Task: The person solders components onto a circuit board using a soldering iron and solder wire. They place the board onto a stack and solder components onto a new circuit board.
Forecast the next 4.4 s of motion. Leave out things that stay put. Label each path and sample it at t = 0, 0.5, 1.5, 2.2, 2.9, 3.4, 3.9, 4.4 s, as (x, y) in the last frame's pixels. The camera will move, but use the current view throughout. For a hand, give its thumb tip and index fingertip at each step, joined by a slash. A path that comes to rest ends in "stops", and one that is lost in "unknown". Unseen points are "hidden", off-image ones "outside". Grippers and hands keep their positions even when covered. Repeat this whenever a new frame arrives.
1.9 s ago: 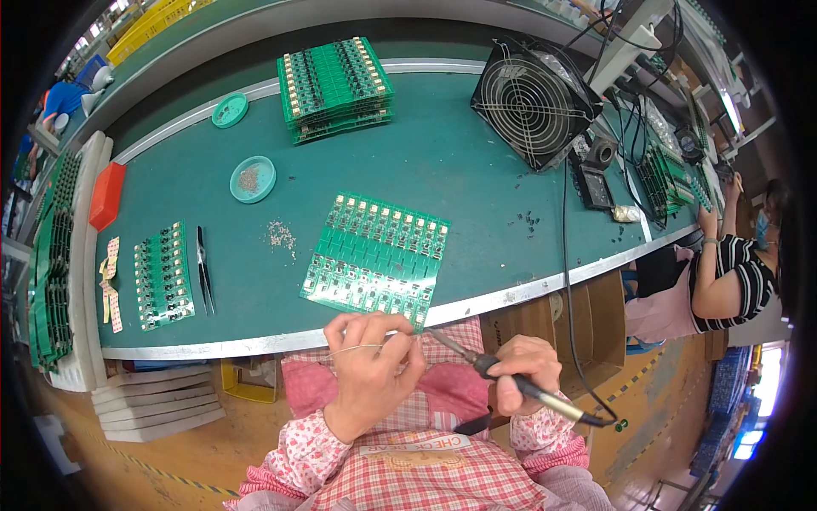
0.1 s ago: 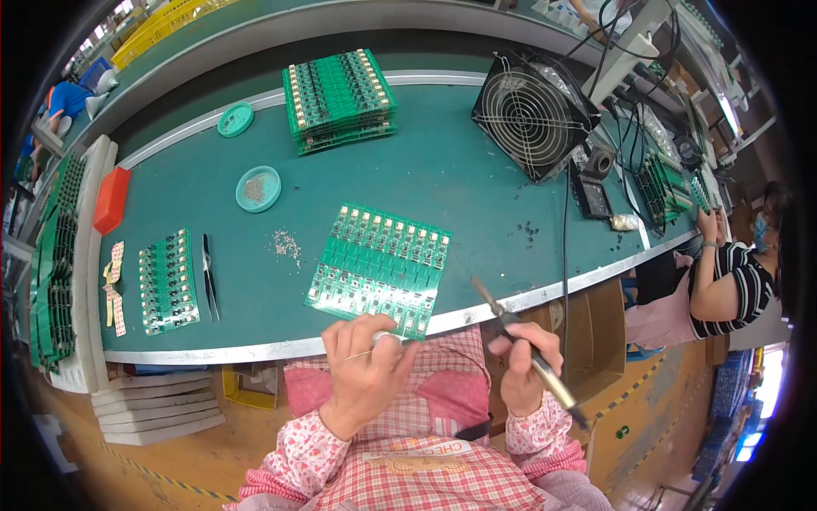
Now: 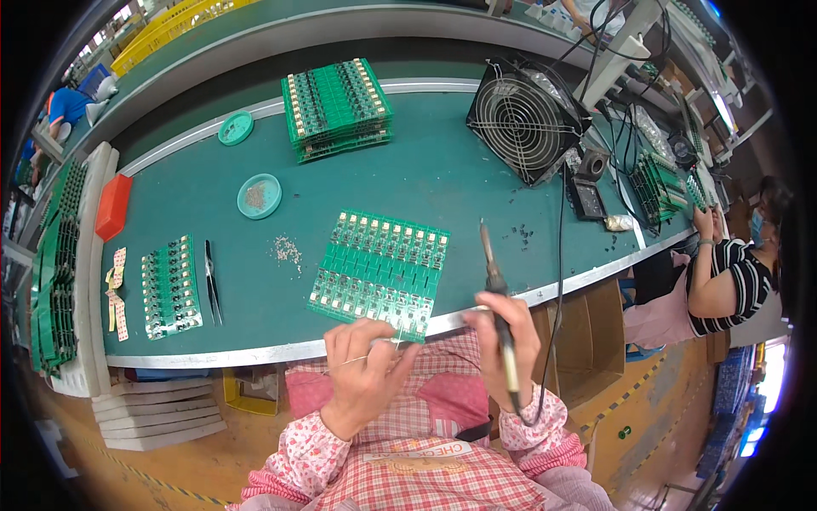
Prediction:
green circuit board panel: (380, 273) (391, 258) (403, 191) (410, 223) (408, 229) (407, 226) (401, 230) (397, 228)
soldering iron: (500, 310) (493, 254) (507, 261) (493, 263) (492, 264) (488, 262) (482, 262) (480, 263)
solder wire: (364, 358) (351, 312) (323, 186) hidden hidden hidden hidden hidden
left hand: (411, 349)/(391, 360) (327, 295)/(317, 301) (344, 193)/(346, 186) (345, 213)/(373, 215) (347, 215)/(376, 217) (340, 220)/(371, 219) (333, 223)/(359, 216) (334, 223)/(356, 209)
right hand: (477, 320)/(486, 295) (453, 274)/(487, 225) (468, 275)/(503, 242) (470, 268)/(494, 236) (470, 271)/(491, 239) (458, 277)/(481, 247) (451, 279)/(474, 251) (449, 278)/(471, 251)

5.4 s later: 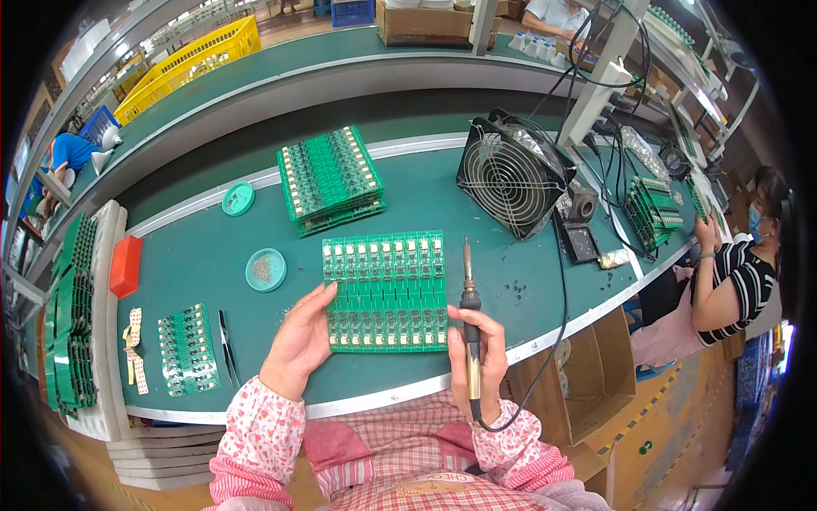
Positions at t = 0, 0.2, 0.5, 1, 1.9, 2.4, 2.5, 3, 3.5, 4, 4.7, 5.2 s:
green circuit board panel: (386, 291) (385, 291) (386, 293) (384, 292) (384, 297) (387, 298) (386, 298) (391, 299) (401, 298) (401, 307) (414, 286) (422, 286)
soldering iron: (471, 326) (470, 324) (471, 327) (468, 323) (470, 328) (470, 326) (470, 324) (469, 327) (472, 325) (496, 336) (504, 335) (505, 332)
solder wire: hidden hidden hidden hidden hidden hidden hidden hidden hidden (360, 250) (329, 247) (334, 248)
left hand: (327, 287)/(348, 277) (326, 286)/(348, 277) (327, 287)/(348, 279) (325, 287)/(351, 277) (320, 296)/(346, 285) (322, 298)/(346, 286) (324, 297)/(348, 284) (323, 298)/(350, 287) (328, 299)/(354, 284) (361, 281)/(370, 276) (342, 282)/(344, 277) (347, 277)/(350, 274)
right hand: (452, 334)/(462, 314) (451, 333)/(462, 311) (452, 334)/(462, 313) (450, 332)/(459, 311) (452, 335)/(461, 317) (451, 337)/(460, 318) (451, 336)/(461, 317) (451, 336)/(462, 315) (454, 335)/(466, 310) (458, 336)/(475, 307) (468, 332)/(491, 310) (470, 331)/(494, 308)

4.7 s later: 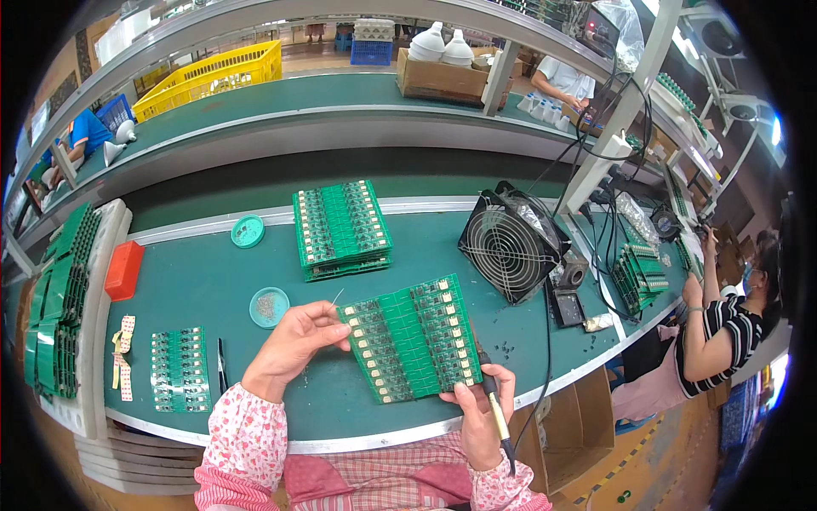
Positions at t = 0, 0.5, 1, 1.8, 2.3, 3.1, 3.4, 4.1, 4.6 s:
green circuit board panel: (411, 340) (415, 342) (414, 345) (371, 286) (340, 216) stops
green circuit board panel: (180, 369) (180, 369) (180, 369) (180, 369) (180, 369) (180, 369) (180, 369) (146, 360) (370, 391)
soldering iron: (492, 391) (493, 389) (491, 383) (480, 382) (474, 384) (476, 387) (460, 392) (459, 393) (448, 382)
solder wire: (337, 296) (342, 297) (342, 297) (291, 244) hidden hidden hidden hidden hidden
left hand: (346, 330)/(347, 325) (351, 327)/(354, 323) (351, 325)/(358, 323) (303, 264)/(310, 265) (294, 193)/(296, 195) (184, 344)/(166, 334) (173, 370)/(140, 367) (138, 353)/(130, 342) (345, 407)/(335, 385)
right hand: (458, 386)/(481, 367) (460, 386)/(484, 366) (463, 385)/(485, 364) (458, 386)/(474, 369) (452, 391)/(467, 374) (456, 393)/(468, 379) (441, 394)/(451, 382) (438, 394)/(449, 382) (414, 402)/(434, 367)

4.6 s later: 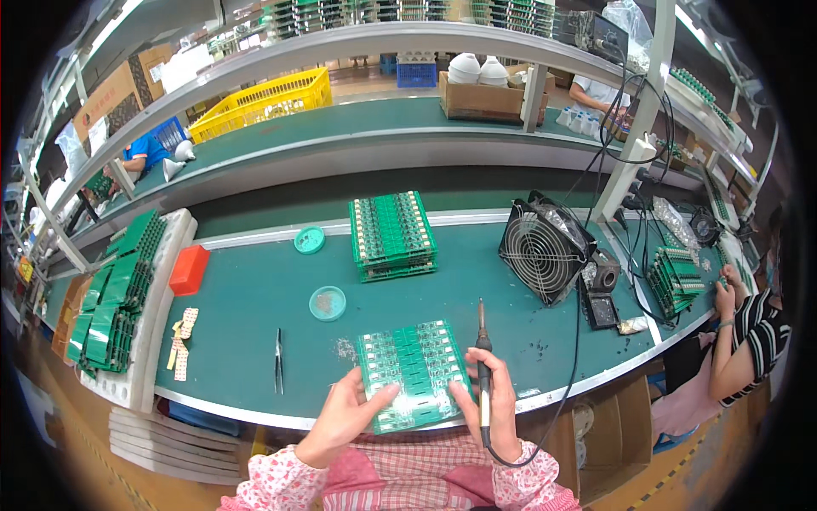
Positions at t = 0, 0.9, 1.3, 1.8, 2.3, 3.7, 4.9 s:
green circuit board panel: (414, 374) (417, 380) (453, 384) (455, 379) (527, 370) (436, 373) (428, 366)
soldering iron: (484, 368) (461, 402) (500, 373) (506, 369) (580, 369) (501, 369) (435, 424)
solder wire: hidden (359, 428) (381, 413) (400, 402) (405, 405) (371, 404) (360, 404)
left hand: (389, 386)/(383, 369) (398, 444)/(385, 441) (371, 417)/(366, 417) (393, 406)/(383, 408) (405, 410)/(391, 411) (405, 406)/(393, 407) (389, 403)/(380, 406)
right hand: (452, 386)/(473, 353) (437, 438)/(440, 423) (488, 397)/(482, 380) (491, 391)/(489, 370) (546, 382)/(565, 359) (475, 399)/(487, 369) (425, 425)/(422, 413)

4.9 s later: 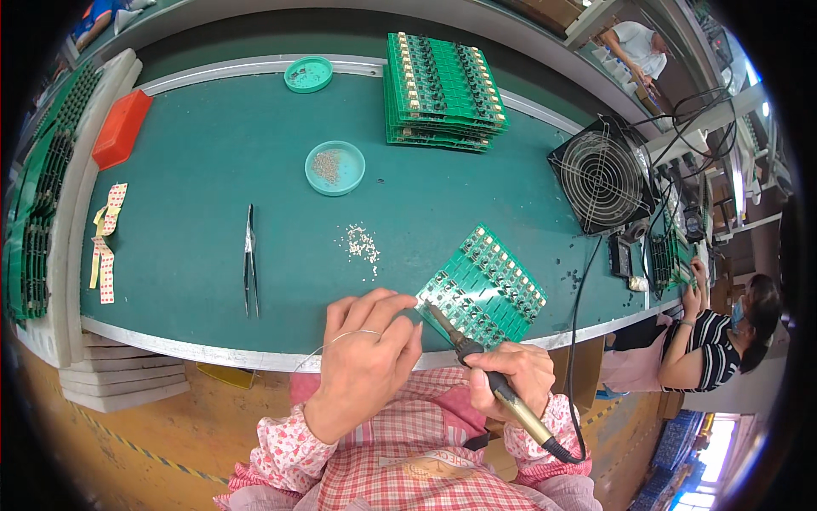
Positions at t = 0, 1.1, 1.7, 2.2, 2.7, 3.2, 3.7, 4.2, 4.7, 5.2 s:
soldering iron: (489, 373) (533, 328) (497, 385) (478, 393) (510, 395) (491, 387) (470, 396) (512, 400) (500, 396) (488, 398)
solder wire: (370, 332) (377, 336) (378, 339) (378, 340) (379, 341) (384, 336) (377, 337) (390, 344) stops
right hand: (468, 370)/(475, 359) (522, 337)/(528, 319) (481, 383)/(488, 376) (466, 388)/(468, 384) (496, 394)/(502, 388) (477, 383)/(483, 377) (461, 389)/(464, 382) (501, 395)/(507, 389) (485, 390)/(491, 384) (476, 391)/(478, 387)

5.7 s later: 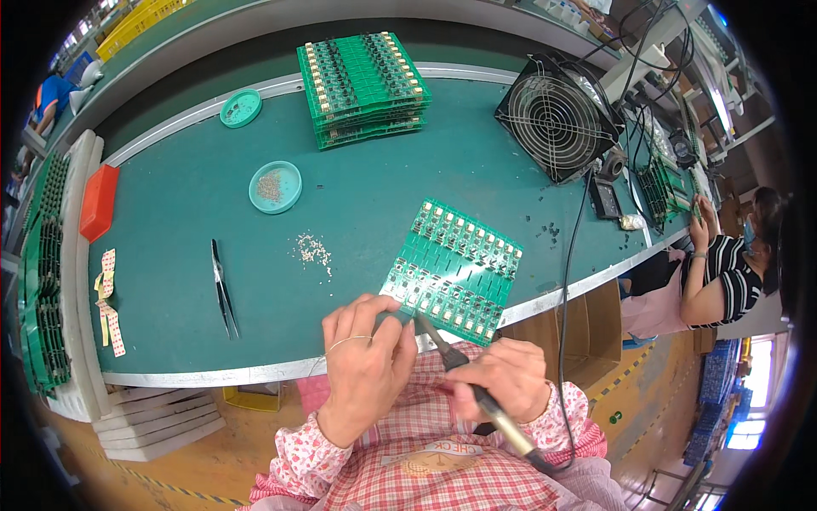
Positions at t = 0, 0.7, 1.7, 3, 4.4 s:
soldering iron: (472, 382) (495, 376) (512, 365) (493, 361) (507, 372)
solder wire: (361, 336) (372, 338) (371, 336) (374, 330) (385, 336)
left hand: (403, 330)/(396, 334) (411, 332)/(408, 333) (411, 332)/(407, 334) (415, 327)/(409, 328) (422, 334)/(418, 334)
right hand: (459, 378)/(456, 374) (480, 371)/(484, 364) (497, 366)/(496, 359) (471, 349)/(481, 347) (492, 367)/(497, 362)

